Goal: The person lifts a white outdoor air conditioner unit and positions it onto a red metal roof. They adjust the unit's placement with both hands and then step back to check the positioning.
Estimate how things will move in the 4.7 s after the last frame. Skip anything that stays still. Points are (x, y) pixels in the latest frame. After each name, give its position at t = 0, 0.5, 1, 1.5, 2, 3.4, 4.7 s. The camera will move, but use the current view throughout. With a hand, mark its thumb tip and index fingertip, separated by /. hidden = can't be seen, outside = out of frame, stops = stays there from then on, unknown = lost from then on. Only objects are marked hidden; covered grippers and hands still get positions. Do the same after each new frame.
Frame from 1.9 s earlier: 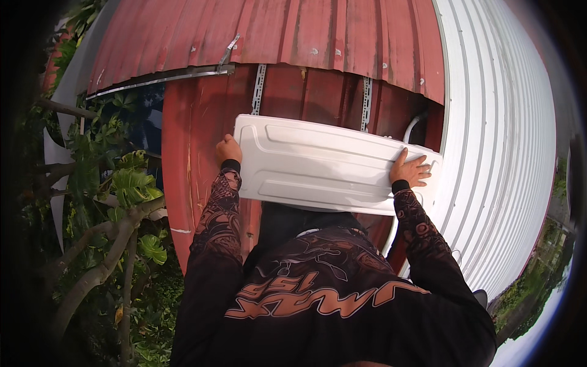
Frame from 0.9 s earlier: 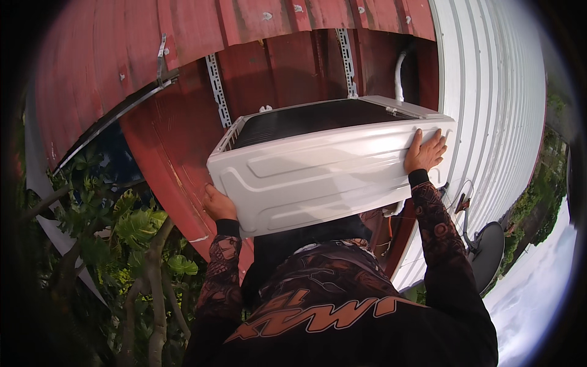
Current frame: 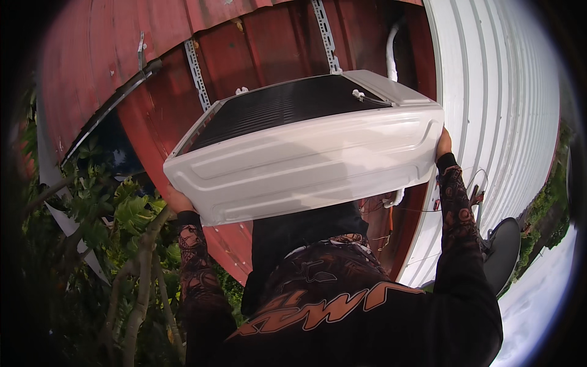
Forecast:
white outdoor air conditioner unit: (305, 150) (306, 183) (310, 182) (313, 172) (311, 172) (306, 174) (305, 172)
left hand: (171, 184)/(175, 180) (170, 216)/(177, 210) (187, 214)/(194, 209) (198, 202)/(205, 198) (200, 202)/(209, 199) stops
right hand: (439, 125)/(429, 124) (436, 148)/(426, 146) (436, 149)/(427, 149) (439, 136)/(430, 136) (440, 136)/(435, 136) stops

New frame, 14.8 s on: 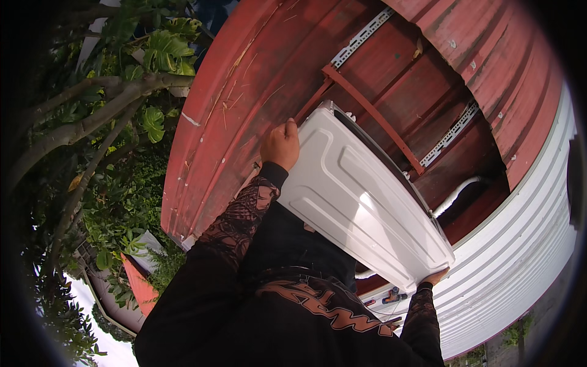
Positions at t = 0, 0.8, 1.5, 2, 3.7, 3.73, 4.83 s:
white outdoor air conditioner unit: (362, 199) (362, 199) (367, 196) (374, 206) (373, 128) (372, 127) (367, 151)
left hand: (291, 121)/(291, 133) (291, 121)/(292, 131) (287, 121)/(286, 133) (276, 117)/(279, 124) (285, 78)/(279, 76) (285, 78)/(279, 76) (287, 82)/(276, 81)

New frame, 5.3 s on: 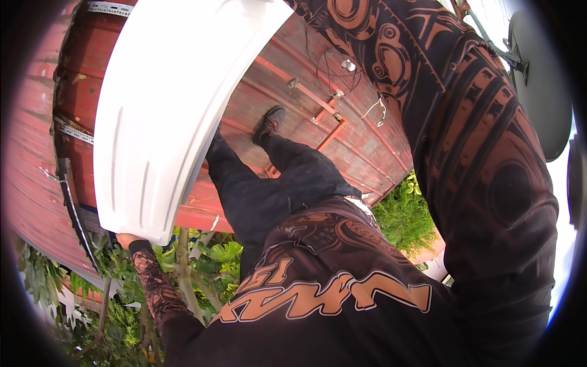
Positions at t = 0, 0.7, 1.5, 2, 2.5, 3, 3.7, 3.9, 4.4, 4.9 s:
white outdoor air conditioner unit: (167, 96) (172, 89) (177, 103) (178, 93) (163, 108) (162, 113) (163, 119) (160, 121) stops
left hand: (119, 222)/(125, 222) (119, 221)/(127, 221) (117, 220)/(123, 219) (120, 222)/(127, 219) (120, 227)/(130, 219) (122, 226)/(133, 220) (126, 225)/(136, 217) (129, 224)/(137, 214) (134, 226)/(141, 217) (134, 226)/(143, 216)

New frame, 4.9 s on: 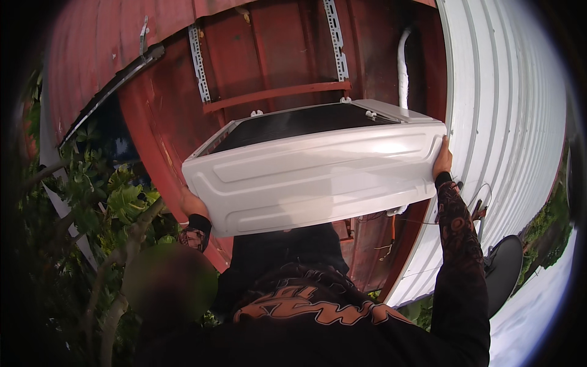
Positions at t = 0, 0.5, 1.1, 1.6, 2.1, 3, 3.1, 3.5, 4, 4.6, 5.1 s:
white outdoor air conditioner unit: (316, 167) (314, 167) (316, 166) (316, 166) (315, 166) (313, 170) (312, 171) (298, 167) (294, 165) (310, 170) (317, 166)
left hand: (183, 186)/(194, 185) (185, 188)/(195, 185) (185, 187)/(195, 185) (184, 187)/(195, 185) (184, 187)/(195, 185) (182, 183)/(194, 182) (181, 181)/(193, 180) (172, 168)/(183, 169) (169, 169)/(182, 171) (188, 183)/(200, 182) (188, 187)/(197, 183)
right hand: (446, 137)/(433, 139) (447, 138)/(437, 138) (446, 139)/(436, 140) (447, 138)/(436, 139) (447, 138)/(436, 138) (447, 135)/(437, 137) (446, 133)/(437, 136) (447, 124)/(444, 130) (448, 124)/(446, 124) (450, 136)/(442, 138) (448, 139)/(437, 140)

